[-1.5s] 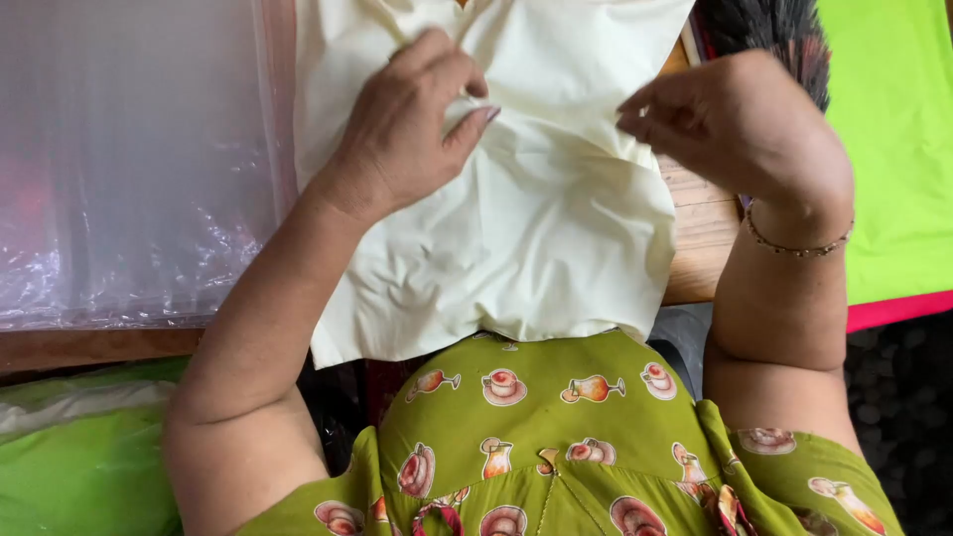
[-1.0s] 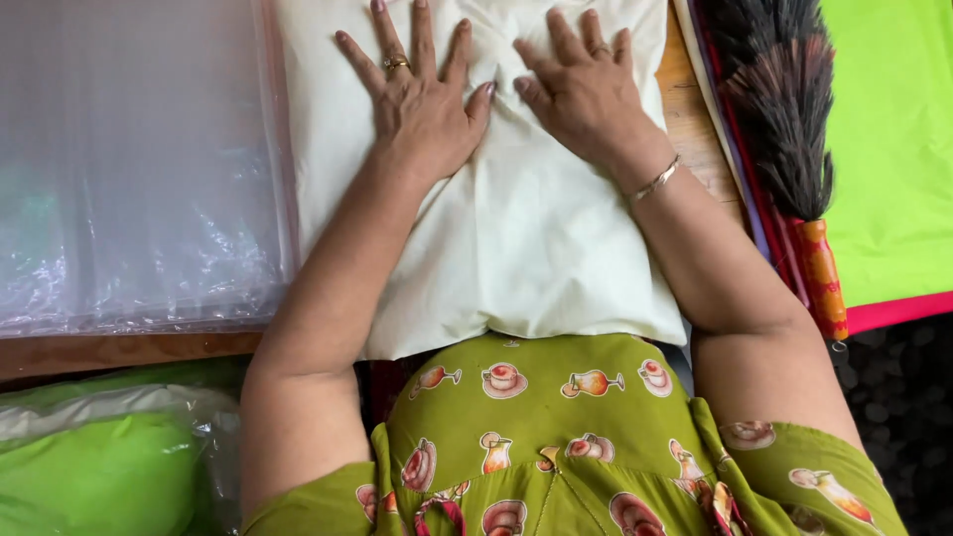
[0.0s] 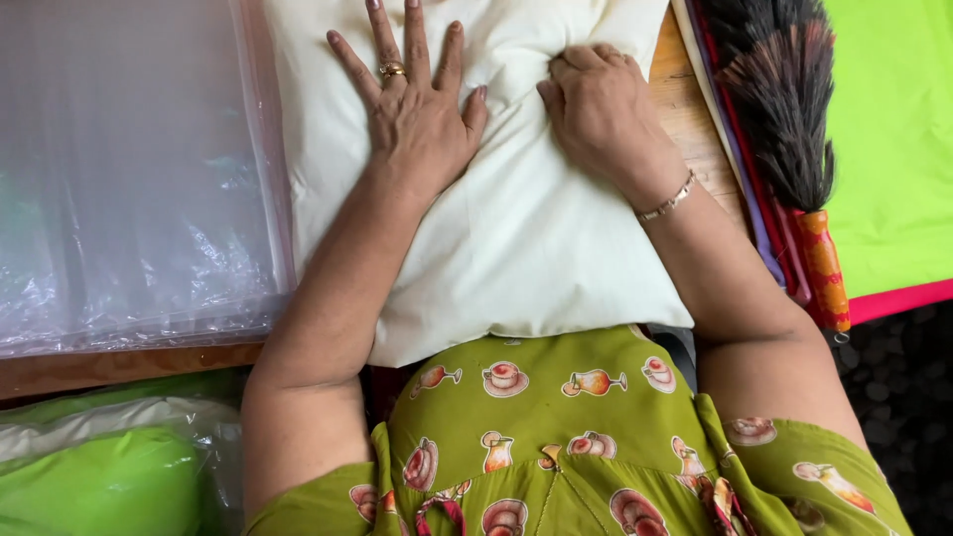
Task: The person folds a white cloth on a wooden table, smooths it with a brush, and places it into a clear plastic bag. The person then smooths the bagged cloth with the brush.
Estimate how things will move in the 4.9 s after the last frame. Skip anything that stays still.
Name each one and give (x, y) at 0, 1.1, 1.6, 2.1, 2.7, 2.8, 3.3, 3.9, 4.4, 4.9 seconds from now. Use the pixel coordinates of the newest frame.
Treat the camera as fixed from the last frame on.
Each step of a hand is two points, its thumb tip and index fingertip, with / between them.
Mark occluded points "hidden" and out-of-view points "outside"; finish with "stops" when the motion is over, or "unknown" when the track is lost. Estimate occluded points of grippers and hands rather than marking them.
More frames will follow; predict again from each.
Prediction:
white cloth cushion: (484, 164) (476, 169) (481, 180) (522, 117) (513, 145) (505, 163) (514, 160) (508, 168) (514, 154) (524, 158)
left hand: (486, 92)/(459, 20) (485, 96)/(458, 25) (475, 83)/(435, 39) (455, 50)/outside (418, 83)/(435, 74) (414, 117)/(418, 93) (504, 85)/(479, 18) (497, 110)/(484, 36) (482, 86)/(438, 11) (501, 120)/(497, 88)
right hand: (541, 83)/(555, 81) (530, 103)/(546, 115) (576, 112)/(592, 102) (566, 47)/outside (535, 112)/(534, 94) (558, 120)/(545, 98) (537, 69)/(540, 19) (518, 104)/(534, 88) (516, 57)/(511, 17) (535, 50)/(539, 17)

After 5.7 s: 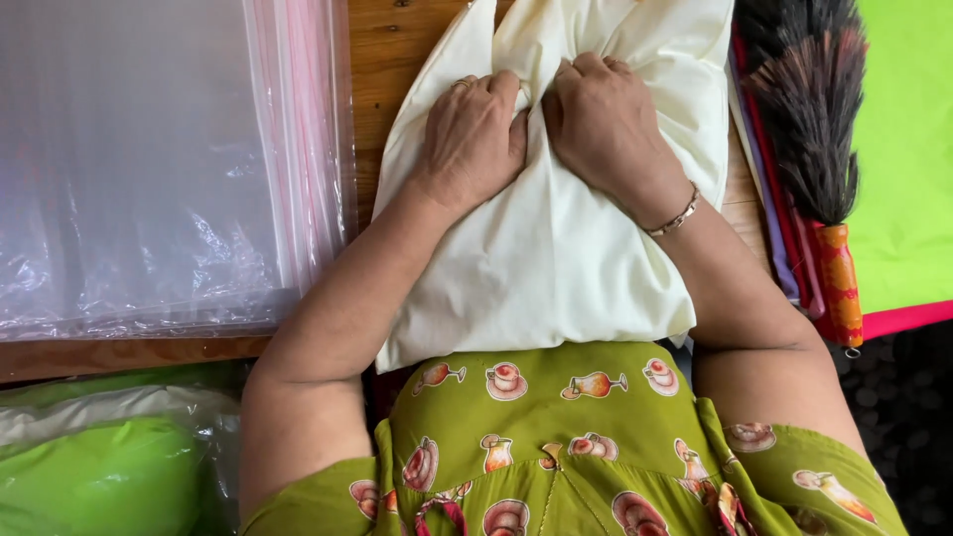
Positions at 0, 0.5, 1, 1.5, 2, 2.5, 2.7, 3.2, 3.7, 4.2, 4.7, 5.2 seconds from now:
white cloth cushion: (551, 167) (548, 171) (532, 142) (533, 123) (548, 129) (539, 126) (543, 144) (541, 139) (533, 134) (553, 148) (543, 156) (540, 157)
left hand: (523, 115)/(508, 105) (460, 82)/(482, 71) (512, 98)/(475, 49) (508, 93)/(464, 17) (535, 102)/(504, 36) (524, 84)/(490, 55) (530, 100)/(504, 122) (522, 86)/(518, 79) (492, 68)/(460, 51) (546, 127)/(537, 46) (546, 120)/(526, 56) (534, 117)/(527, 77)
right hand: (557, 93)/(568, 104) (565, 91)/(581, 49) (550, 183)/(546, 172) (585, 145)/(588, 135) (590, 126)/(571, 118) (582, 131)/(567, 118) (581, 140)/(572, 128) (592, 144)/(573, 133) (607, 138)/(586, 136) (616, 56)/(610, 43) (549, 67)/(569, 82) (527, 101)/(525, 85)

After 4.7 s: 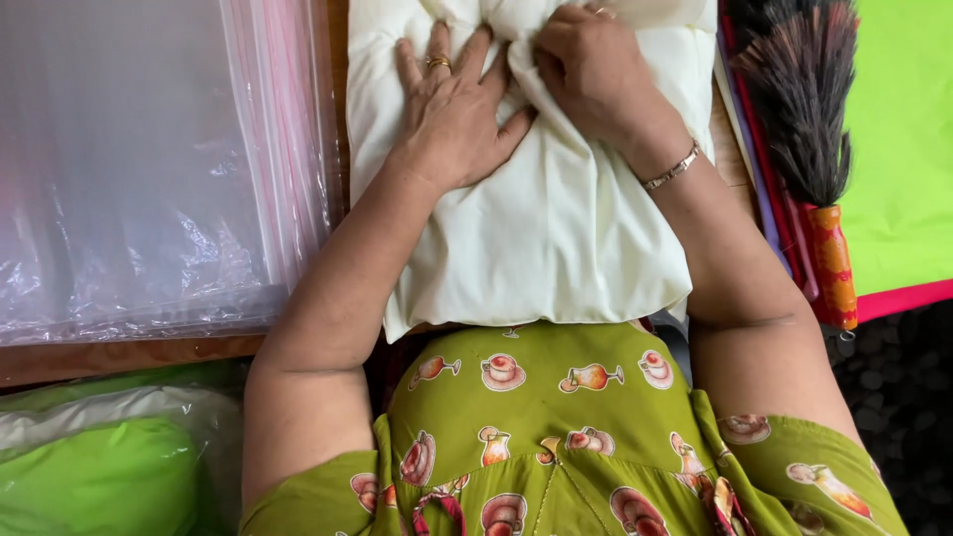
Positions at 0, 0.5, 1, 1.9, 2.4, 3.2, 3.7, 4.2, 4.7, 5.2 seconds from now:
white cloth cushion: (533, 146) (530, 147) (543, 137) (518, 99) (493, 90) (493, 121) (509, 120) (520, 106) (527, 95) (517, 102)
feather duster with orange handle: (804, 119) (804, 119) (804, 119) (804, 119) (804, 119) (804, 119) (804, 119) (749, 27) (647, 45) (511, 69)
left hand: (534, 109)/(513, 45) (522, 106)/(515, 66) (523, 63)/outside (506, 167)/(503, 137) (494, 124)/(491, 125) (509, 101)/(473, 38) (515, 107)/(444, 23) (563, 163)/(531, 76) (546, 150)/(526, 69) (542, 162)/(533, 87)
right hand: (536, 55)/(557, 70) (514, 90)/(512, 74) (632, 56)/outside (527, 137)/(535, 98) (582, 139)/(561, 107) (577, 154)/(597, 132) (571, 165)/(591, 115) (778, 83)/(791, 60) (719, 89)/(698, 61) (618, 97)/(589, 58)

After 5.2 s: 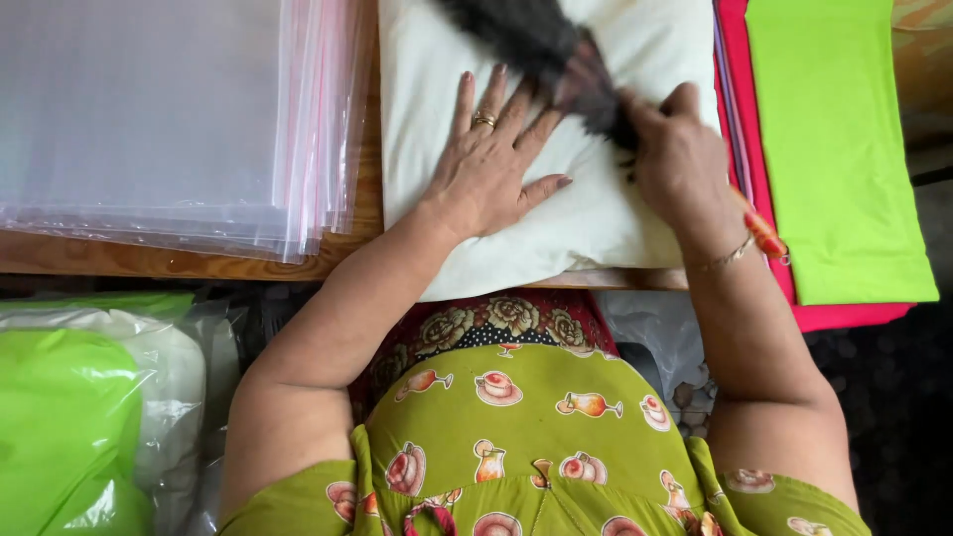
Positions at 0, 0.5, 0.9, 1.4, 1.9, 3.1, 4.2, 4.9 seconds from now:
white cloth cushion: (551, 119) (553, 120) (556, 118) (558, 108) (551, 110) (547, 115) (496, 110) (559, 125)
feather duster with orange handle: (578, 77) (511, 137) (691, 92) (717, 102) (672, 124) (645, 110) (724, 97) (659, 119)
left hand: (567, 180)/(568, 108) (567, 177)/(569, 111) (530, 114)/(519, 69) (524, 123)/(496, 57) (526, 123)/(498, 56) (524, 122)/(486, 53) (390, 19)/outside (526, 156)/(509, 83)
right hand: (645, 132)/(622, 91) (610, 191)/(584, 134) (718, 184)/(720, 122) (750, 188)/(752, 132) (719, 199)/(709, 152) (692, 183)/(678, 141) (726, 134)/(746, 105) (716, 168)/(700, 131)

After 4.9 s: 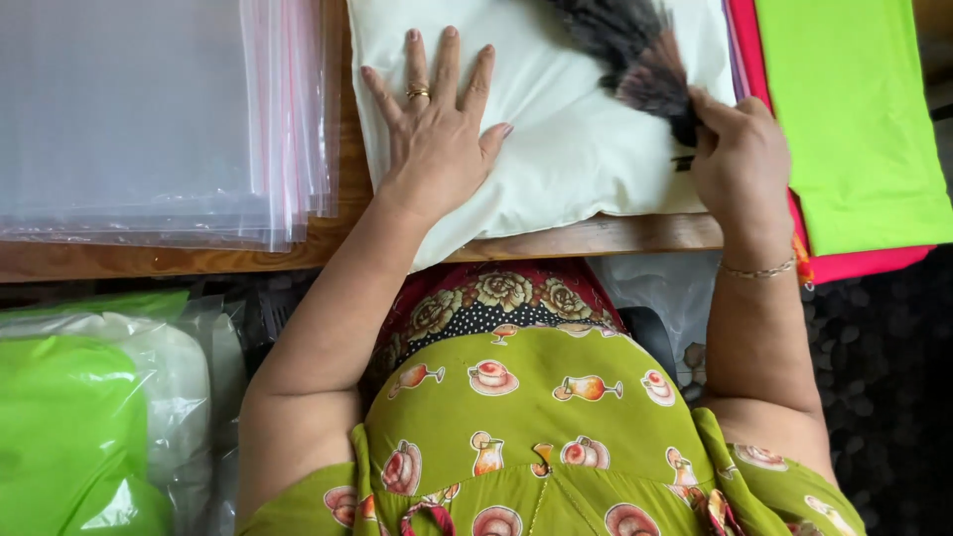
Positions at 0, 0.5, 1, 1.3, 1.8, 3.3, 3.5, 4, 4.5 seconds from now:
white cloth cushion: (543, 89) (547, 82) (514, 135) (500, 143) (482, 140) (489, 136) (503, 132) stops
feather duster with orange handle: (649, 74) (669, 60) (745, 48) (762, 91) stops
left hand: (510, 125)/(487, 46) (497, 131)/(520, 136) (505, 241)/(479, 208) (585, 72)/(580, 26) (549, 92)/(542, 20) (543, 98)/(520, 74) (568, 96)/(504, 34) (528, 103)/(524, 37) (525, 101)/(537, 62)
right hand: (713, 124)/(694, 86) (716, 113)/(706, 75) (731, 99)/(776, 46) (625, 76)/(637, 43) (598, 82)/(593, 99) (595, 98)/(598, 99) (658, 81)/(670, 71) (564, 63)/(560, 65) (560, 47)/(574, 44)

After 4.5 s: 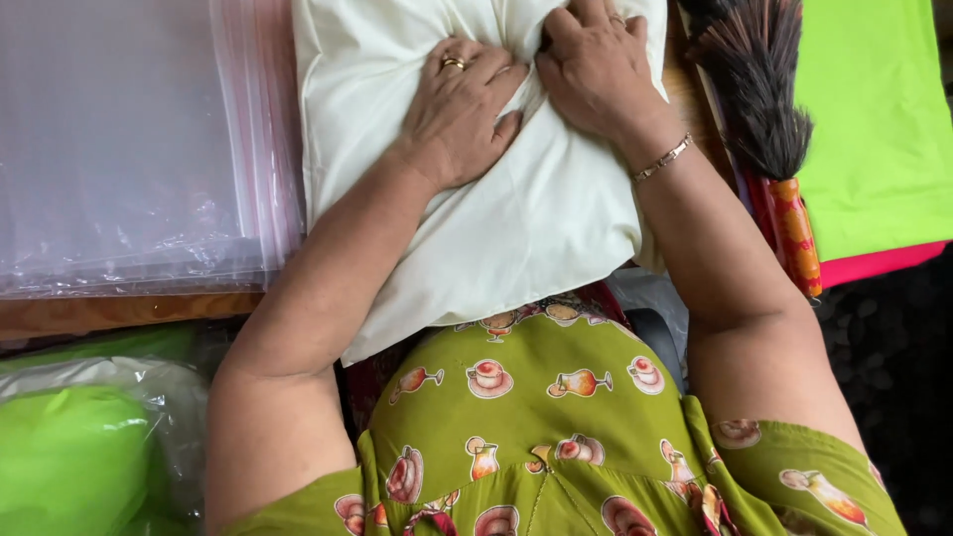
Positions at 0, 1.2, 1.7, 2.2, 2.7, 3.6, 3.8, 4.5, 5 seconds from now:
white cloth cushion: (484, 146) (490, 126) (496, 128) (492, 129) (482, 135) (490, 142) (500, 134) (523, 118) (528, 126)
left hand: (512, 116)/(521, 74) (448, 45)/outside (475, 59)/(457, 46) (478, 41)/outside (485, 49)/outside unknown
right hand: (544, 55)/(559, 50) (535, 35)/(518, 6) (530, 42)/outside (561, 62)/(608, 59) (532, 101)/(550, 83) (547, 118)/(572, 34) (517, 167)/(526, 99) (546, 163)/(553, 138) (565, 211)/(551, 190)

